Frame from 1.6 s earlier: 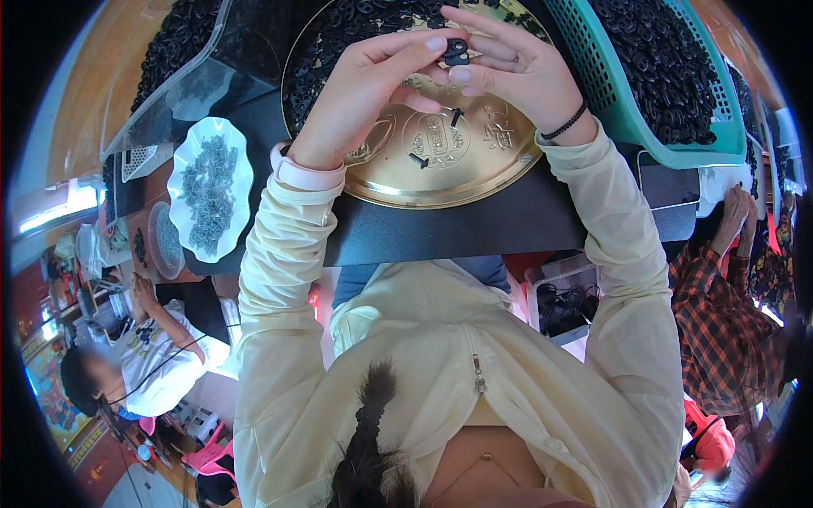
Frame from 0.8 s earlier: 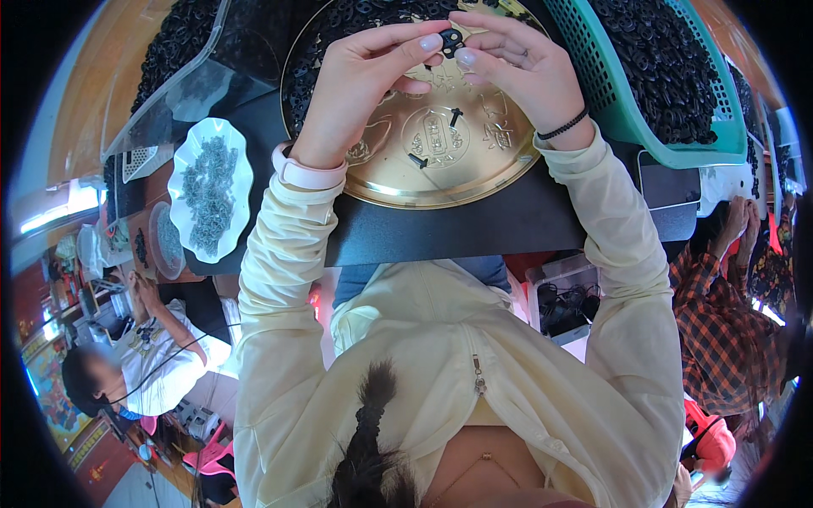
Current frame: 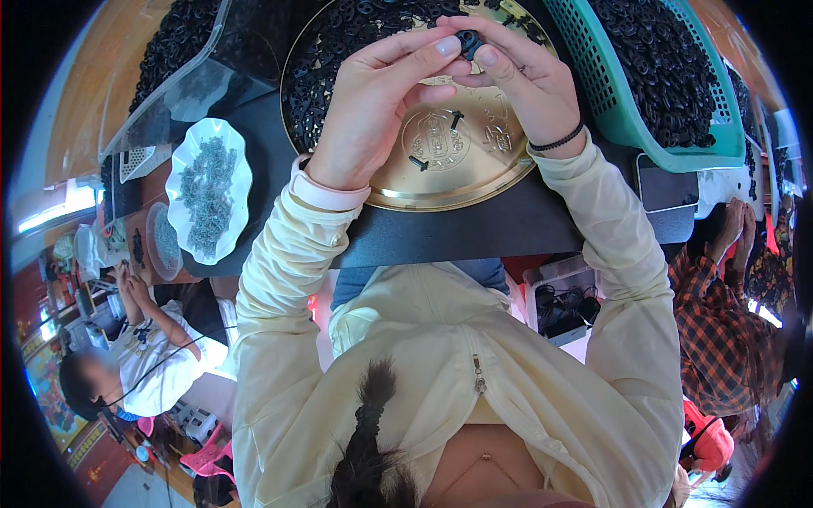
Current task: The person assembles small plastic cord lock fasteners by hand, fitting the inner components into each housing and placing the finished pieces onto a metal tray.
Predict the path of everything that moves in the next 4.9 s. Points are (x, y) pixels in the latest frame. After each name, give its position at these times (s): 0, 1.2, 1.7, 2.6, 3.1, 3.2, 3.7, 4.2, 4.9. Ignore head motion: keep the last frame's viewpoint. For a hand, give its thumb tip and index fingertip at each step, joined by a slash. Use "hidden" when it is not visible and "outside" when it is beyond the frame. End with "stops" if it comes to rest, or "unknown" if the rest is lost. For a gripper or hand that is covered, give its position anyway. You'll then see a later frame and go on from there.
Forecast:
small black cord lock insert: hidden (447, 34) (459, 31) (433, 66) (435, 69) (435, 69) (437, 64) (469, 41) (454, 47)
left hand: (438, 48)/(454, 32) (393, 56)/(399, 41) (392, 88)/(397, 79) (413, 70)/(417, 52) (416, 76)/(417, 53) (416, 78)/(415, 57) (413, 65)/(420, 51) (397, 54)/(404, 35) (439, 57)/(436, 42)
right hand: (482, 53)/(449, 25) (483, 53)/(472, 33) (461, 37)/(461, 21) (446, 61)/(442, 46) (446, 68)/(458, 51) (446, 69)/(459, 54) (448, 60)/(464, 55) (476, 39)/(475, 29) (459, 51)/(461, 35)

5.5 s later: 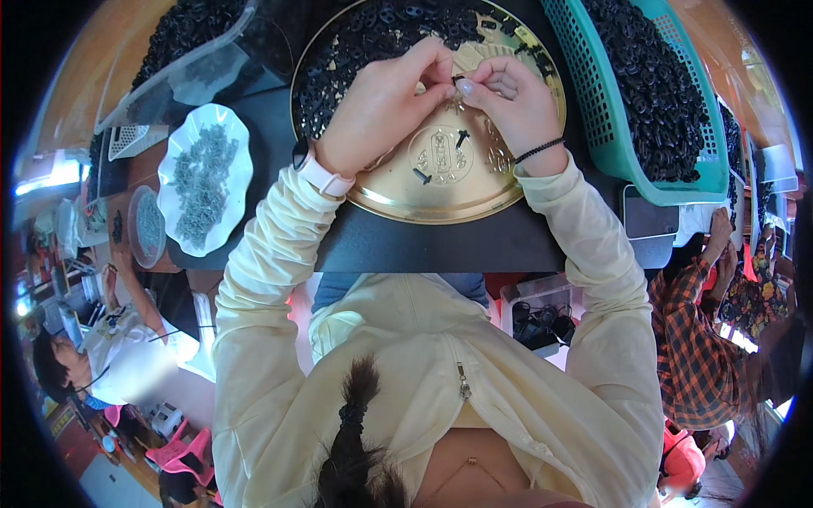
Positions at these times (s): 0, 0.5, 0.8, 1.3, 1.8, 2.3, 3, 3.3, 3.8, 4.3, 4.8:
small black cord lock insert: (457, 80) (492, 54) (481, 56) (472, 61) (466, 66) (471, 66) (465, 82) (483, 59) (473, 62) (461, 70) (461, 69)
black oval cord lock housing: hidden hidden hidden hidden hidden hidden hidden (399, 60) (429, 44) (440, 57) (439, 57)
left hand: (452, 92)/(442, 72) (453, 36)/(451, 19) (448, 26)/(450, 21) (433, 48)/(436, 46) (445, 50)/(444, 46) (435, 57)/(433, 54) (449, 81)/(447, 73) (390, 70)/(399, 52) (426, 58)/(426, 42) (435, 62)/(435, 52) (434, 64)/(434, 52)
right hand: (461, 90)/(468, 80) (494, 60)/(497, 38) (483, 64)/(488, 44) (477, 70)/(473, 51) (471, 77)/(480, 63) (473, 75)/(480, 63) (461, 93)/(479, 84) (487, 67)/(480, 50) (480, 71)/(470, 56) (471, 78)/(460, 64) (472, 77)/(460, 63)

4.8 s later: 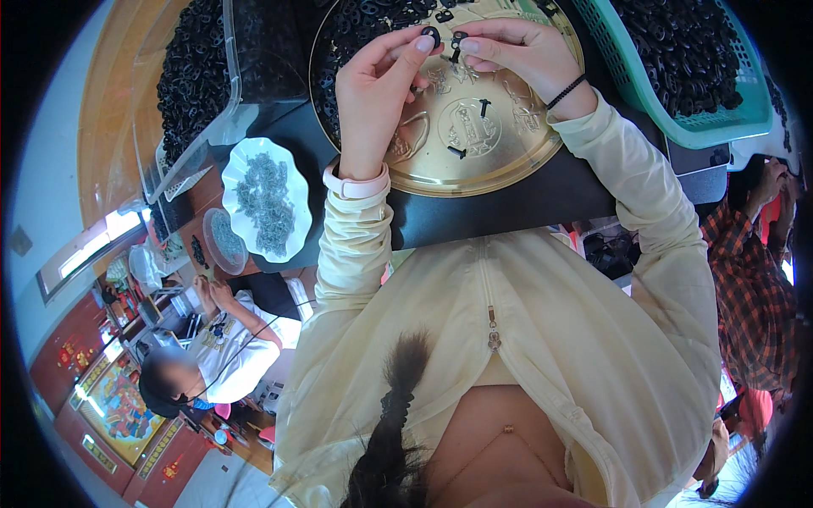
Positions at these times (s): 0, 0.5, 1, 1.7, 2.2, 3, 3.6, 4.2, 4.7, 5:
black oval cord lock housing: (431, 37) (443, 40) (443, 43) (444, 45) (443, 43) (457, 66) hidden hidden hidden hidden
small black cord lock insert: hidden hidden hidden hidden hidden hidden (416, 31) (463, 11) (481, 13) (471, 25)
left hand: (427, 48)/(425, 32) (432, 47)/(437, 37) (431, 47)/(439, 41) (439, 53)/(441, 46) (438, 51)/(439, 42) (441, 70)/(455, 64) (395, 38)/(403, 30) (450, 28)/(446, 18) (425, 93)/(424, 74) (434, 86)/(432, 73)
right hand: (471, 45)/(456, 31) (472, 48)/(459, 33) (471, 48)/(459, 35) (470, 55)/(457, 39) (469, 56)/(462, 35) (467, 79)/(438, 55) outside (487, 21)/(468, 11) (494, 13)/(475, 5) (482, 27)/(467, 14)

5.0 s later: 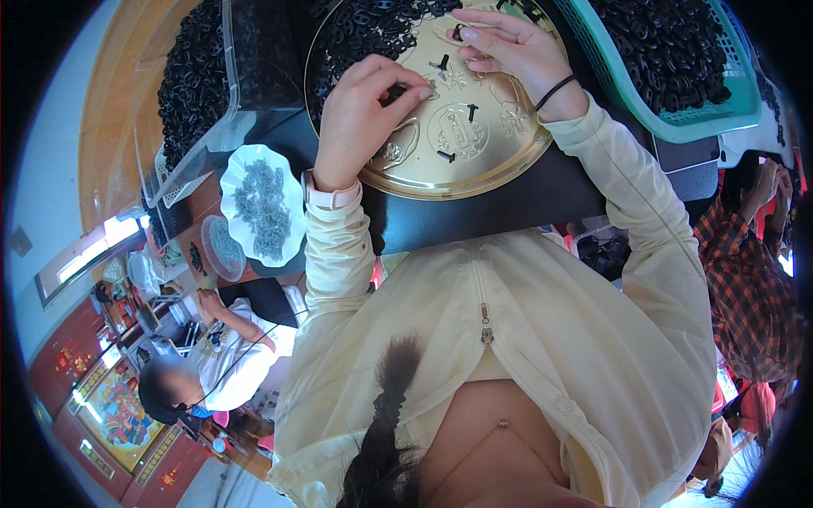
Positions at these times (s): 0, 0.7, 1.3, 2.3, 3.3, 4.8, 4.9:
small black cord lock insert: (459, 33) (443, 58) (473, 21) (450, 41) (447, 58) stops
black oval cord lock housing: hidden hidden hidden (415, 37) (433, 55) (439, 57) (440, 58)
left hand: (424, 93)/(422, 81) (434, 67)/(428, 55) (409, 23)/(410, 5) (406, 46)/(414, 34) (422, 63)/(431, 58) (421, 66)/(436, 62) (420, 68)/(435, 64)
right hand: (468, 34)/(455, 22) (457, 59)/(444, 50) (481, 23)/(474, 16) (462, 55)/(450, 29) (455, 57)/(435, 38) (455, 69)/(434, 46) (456, 70)/(434, 46)

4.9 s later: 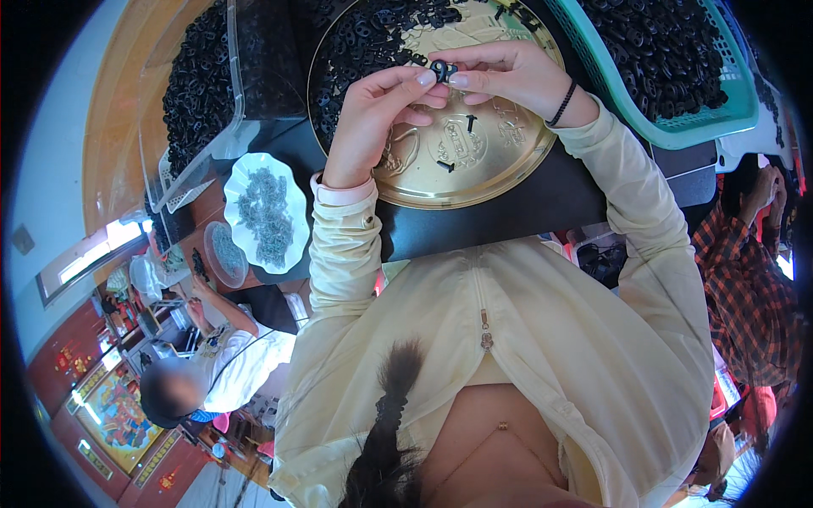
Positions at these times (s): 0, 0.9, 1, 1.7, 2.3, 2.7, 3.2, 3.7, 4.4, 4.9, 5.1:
left hand: (420, 80)/(435, 75) (440, 75)/(443, 57) (440, 75)/(444, 58) (437, 71)/(437, 54) (439, 72)/(439, 56) (440, 73)/(443, 59) (434, 72)/(440, 58) (433, 72)/(440, 60) (436, 74)/(441, 60) (408, 53)/(411, 44) (438, 31)/(431, 14)
right hand: (455, 81)/(434, 57) (462, 81)/(453, 55) (464, 82)/(453, 55) (468, 84)/(459, 54) (471, 83)/(453, 53) (467, 81)/(449, 53) (463, 83)/(443, 52) (465, 85)/(443, 57) (462, 78)/(452, 56) (527, 9)/(461, 2) (517, 9)/outside

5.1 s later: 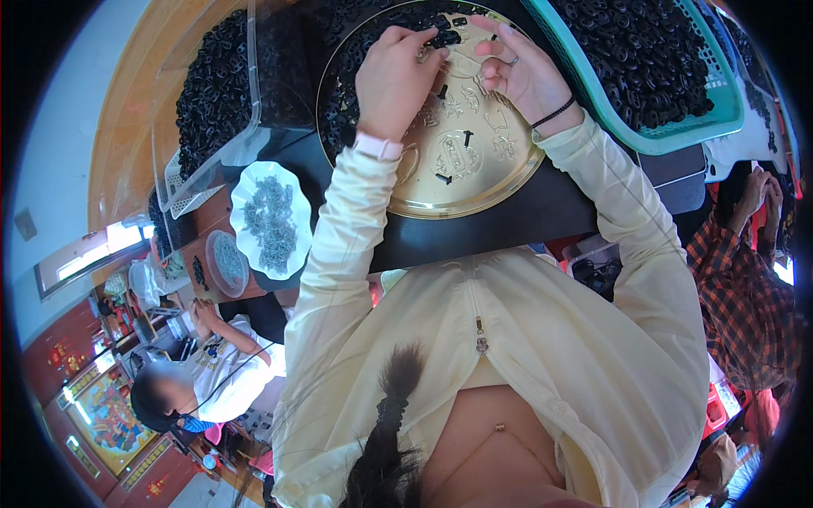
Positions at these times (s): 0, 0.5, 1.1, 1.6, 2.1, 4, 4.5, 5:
small black cord lock insert: hidden (461, 54) (469, 58) (456, 70) (455, 74) (451, 83) stops
tiny metal spring: hidden hidden hidden (438, 109) (424, 101) (443, 86) stops
left hand: (439, 52)/(433, 37) (450, 67)/(448, 52) (433, 122)/(433, 114) (429, 118)/(430, 109) (427, 108)/(420, 98) (434, 95)/(433, 82) (439, 93)/(434, 95) (437, 98)/(435, 86)
right hand: (510, 31)/(473, 22) (472, 63)/(464, 53) (474, 60)/(464, 52) (464, 77)/(457, 68) (458, 80)/(455, 71) (458, 89)/(453, 80) stops

